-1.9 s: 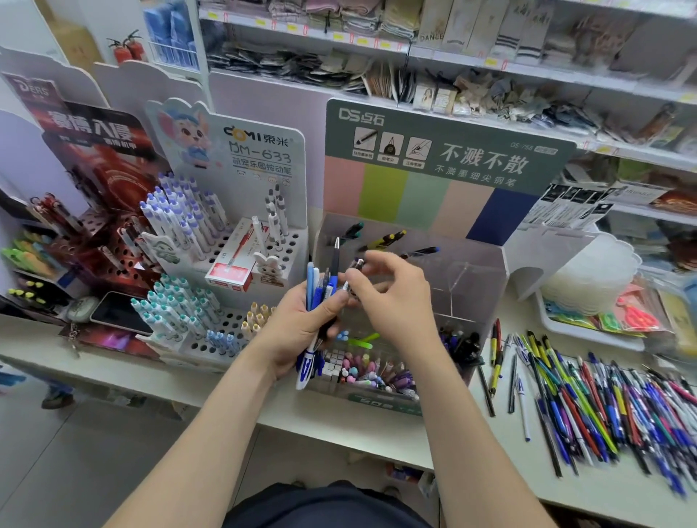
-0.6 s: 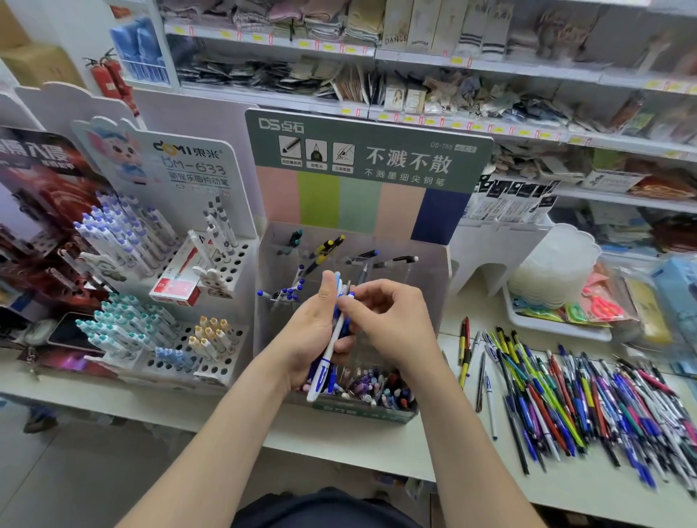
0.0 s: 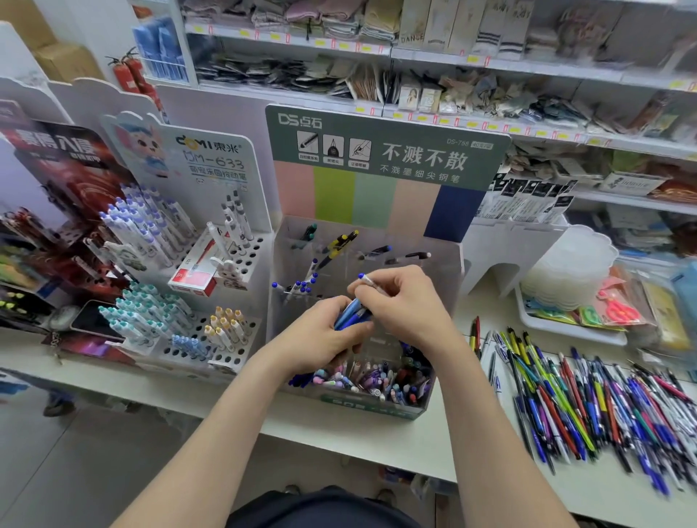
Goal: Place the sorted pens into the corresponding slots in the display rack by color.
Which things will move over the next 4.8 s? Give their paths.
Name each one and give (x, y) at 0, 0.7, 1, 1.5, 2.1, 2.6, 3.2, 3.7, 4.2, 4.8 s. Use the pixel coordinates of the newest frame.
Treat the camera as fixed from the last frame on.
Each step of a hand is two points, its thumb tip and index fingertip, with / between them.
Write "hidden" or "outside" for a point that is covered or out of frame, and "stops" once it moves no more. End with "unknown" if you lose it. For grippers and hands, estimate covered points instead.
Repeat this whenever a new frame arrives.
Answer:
bunch of blue, white and black pens: (338, 327) (340, 320) (345, 323) (336, 311) (307, 313) (269, 314) (252, 312) (248, 312) (257, 312) (323, 330)
slim white pen with blue end: (372, 284) (412, 256) (459, 250) (428, 292) (400, 302) (346, 263) (298, 279) (282, 276) hidden hidden
white pen with blue clip: (356, 317) (372, 285) (402, 269) (386, 306) (369, 253) (344, 253) (300, 275) (282, 267) hidden hidden
blue pen with silver tip: hidden hidden hidden hidden hidden hidden hidden hidden (283, 277) (359, 293)
light blue pen: (347, 314) (353, 296) (360, 296) (328, 272) (290, 268) (259, 277) (253, 277) (245, 280) (255, 273) (325, 290)
left hand: (371, 324)/(356, 330) (380, 315)/(367, 320) (386, 311)/(374, 319) (369, 282)/(360, 288) (325, 265)/(329, 272) (288, 275)/(292, 283) (268, 287)/(276, 287) (260, 286)/(272, 289) (275, 292)/(277, 286) (339, 299)/(347, 301)
right hand: (364, 291)/(352, 296) (397, 248)/(396, 272) (450, 227)/(438, 240) (388, 267)/(388, 265) (376, 291)/(373, 251) (365, 219)/(332, 246) (289, 270)/(295, 272) (280, 296)/(287, 257) (297, 265)/(292, 260) (367, 270)/(375, 252)

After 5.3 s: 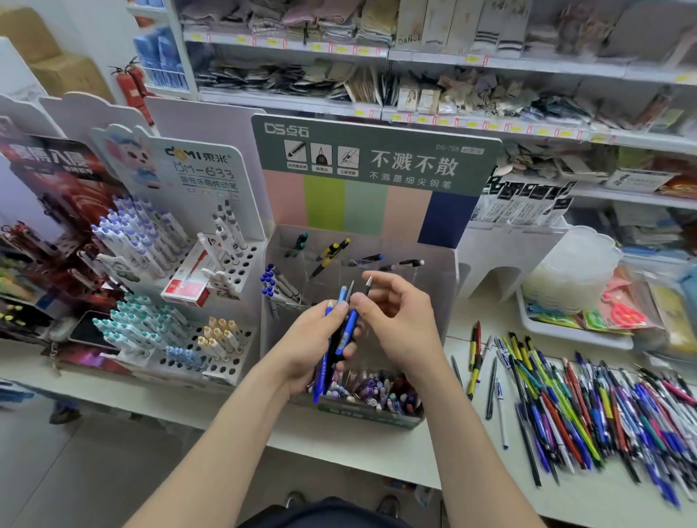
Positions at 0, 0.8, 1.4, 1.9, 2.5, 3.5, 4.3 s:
bunch of blue, white and black pens: (332, 343) (318, 331) (321, 323) (310, 323) (277, 312) (286, 316) (326, 307)
blue pen with silver tip: (353, 316) (374, 276) (362, 240) (358, 256) stops
blue grip pen: hidden hidden (331, 330) (324, 334) (338, 277) (336, 302) (333, 294)
slim black pen: hidden hidden hidden hidden hidden (295, 297) (380, 301)
light blue pen: (341, 298) (322, 304) (314, 314) (300, 313) (274, 303) (284, 306) (327, 302)
left hand: (348, 303)/(356, 319) (320, 301)/(349, 308) (325, 293)/(341, 285) (305, 288)/(321, 283) (285, 282)/(297, 275) (282, 305)/(299, 300) (324, 316)/(329, 287)
right hand: (357, 296)/(365, 278) (384, 278)/(374, 261) (388, 247)/(370, 224) (378, 255)/(368, 236) (341, 289)/(338, 280) (344, 272)/(340, 265) (392, 315)/(384, 304)

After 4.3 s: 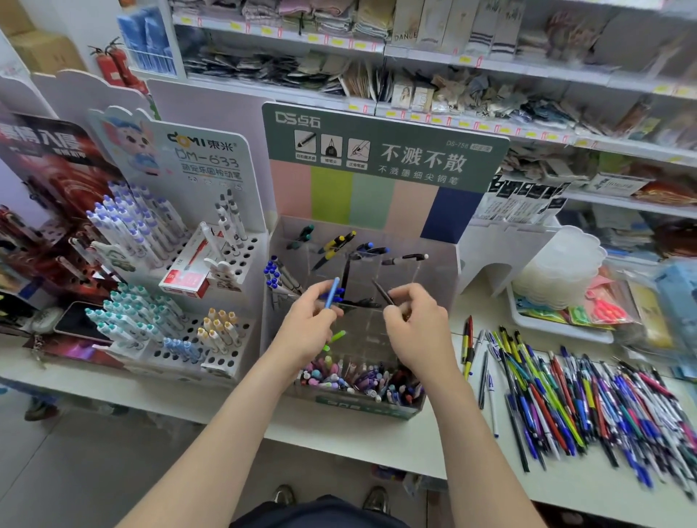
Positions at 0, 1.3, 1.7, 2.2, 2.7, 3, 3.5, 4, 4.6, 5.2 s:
slim black pen: (383, 294) (370, 288) stops
light blue pen: (331, 294) (317, 289) (318, 286) (324, 308) (291, 336) (295, 335) (285, 334) (297, 335) hidden hidden
left hand: (328, 308)/(333, 280) (312, 310)/(315, 289) (314, 303)/(320, 286) (310, 319)/(319, 307) (272, 346)/(288, 326) (277, 346)/(292, 321) (277, 336)/(289, 321) (400, 380)/(413, 387) (476, 411)/(460, 392) (472, 365)/(456, 359)
right hand: (397, 307)/(388, 297) (343, 317)/(347, 284) (367, 296)/(362, 269) (340, 288)/(335, 287) (303, 329)/(297, 316) (314, 328)/(313, 323) (293, 328)/(296, 312) (446, 364)/(434, 357) (522, 424)/(532, 430) (499, 402)/(497, 399)

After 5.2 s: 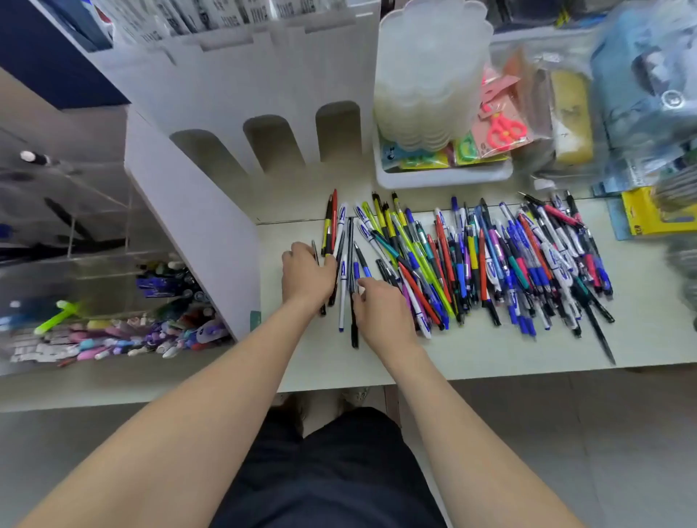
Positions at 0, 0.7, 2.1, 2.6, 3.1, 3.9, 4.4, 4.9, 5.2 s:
bunch of assorted pens: (354, 267) (349, 261) (324, 245) (380, 281) (369, 290) (315, 244) (321, 234) (304, 232) (318, 233)
yellow and black pen: hidden hidden hidden hidden (385, 348) hidden hidden (349, 325) (349, 325)
left hand: (328, 258)/(312, 255) (346, 257)/(324, 243) (295, 298)/(304, 286) (342, 307)/(327, 279) (387, 268)/(378, 264) (299, 212)/(299, 210) (327, 212)/(314, 204) (316, 211)/(302, 187) (340, 222)/(303, 191)
right hand: (361, 295)/(362, 289) (371, 261)/(378, 238) (333, 259)/(339, 246) (373, 281)/(376, 283) (350, 312)/(363, 266) (395, 243)/(372, 267) (372, 246)/(366, 254) (385, 247)/(366, 244) (403, 234)/(370, 236)

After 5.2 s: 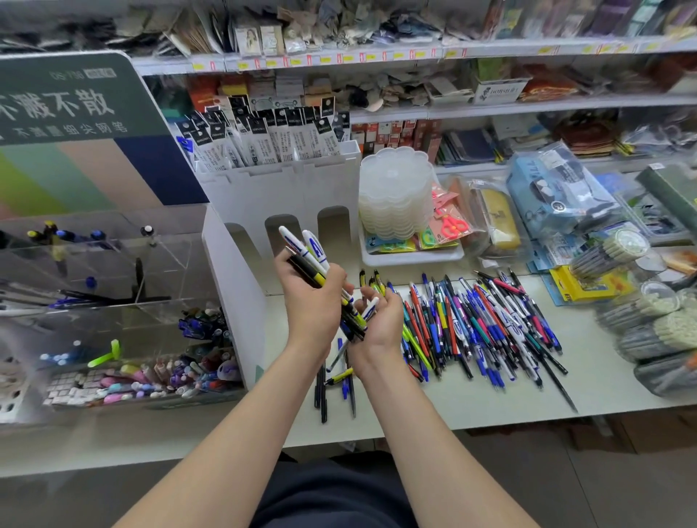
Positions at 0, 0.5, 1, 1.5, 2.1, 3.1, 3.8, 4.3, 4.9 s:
bunch of assorted pens: (321, 281) (325, 281) (299, 325) (240, 327) (79, 332) outside outside outside outside
few white pens with blue clips: hidden (324, 255) (323, 318) (259, 313) (108, 329) outside outside outside hidden
lime green pen: hidden hidden hidden hidden (71, 315) outside outside outside outside
left hand: (336, 275)/(312, 255) (344, 274)/(344, 266) (323, 314)/(334, 316) (270, 325)/(267, 331) (102, 332)/(122, 319) outside outside outside outside
right hand: (381, 289)/(358, 292) (373, 295)/(359, 280) (338, 280)/(325, 273) (261, 280)/(261, 274) (94, 297)/(103, 318) outside/(1, 300) outside outside outside

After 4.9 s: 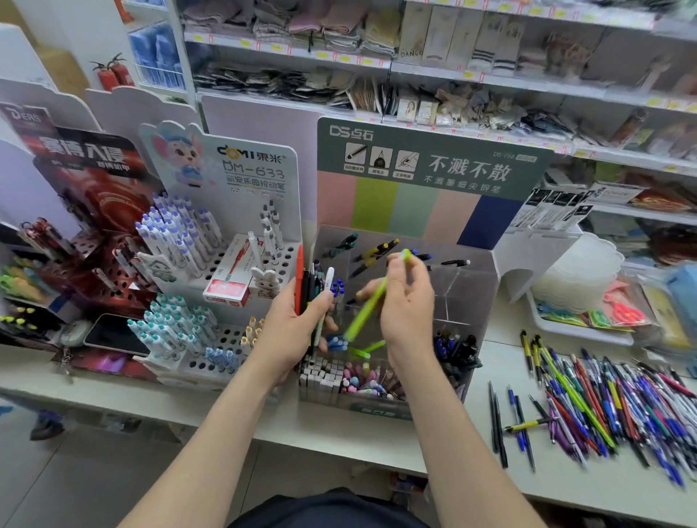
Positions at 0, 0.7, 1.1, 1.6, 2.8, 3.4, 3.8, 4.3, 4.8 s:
bunch of assorted pens: (308, 294) (322, 318) (320, 322) (322, 323) (290, 274) (280, 268) (293, 281) (336, 281) (324, 294)
lime green pen: (374, 298) (386, 335) (379, 329) (361, 344) stops
white gel pen: (323, 305) (336, 322) (338, 322) (343, 342) (347, 259) (334, 287) hidden hidden hidden
teal pen: hidden hidden hidden hidden hidden (292, 268) (311, 298) (387, 272) (344, 239)
slim gray pen: hidden hidden hidden hidden hidden hidden hidden (344, 276) (329, 273)
left hand: (327, 290)/(327, 291) (337, 324)/(321, 305) (338, 325)/(327, 318) (351, 329)/(340, 321) (310, 269)/(304, 272) (300, 261)/(298, 267) (308, 270)/(309, 275) (347, 270)/(351, 283) (320, 272)/(337, 276)
right hand: (395, 258)/(384, 258) (400, 330)/(407, 323) (384, 330)/(376, 311) (373, 315)/(369, 323) (349, 241)/(346, 228) (339, 297)/(341, 283) (339, 268)/(335, 249) (398, 258)/(402, 251) (354, 226)/(351, 226)

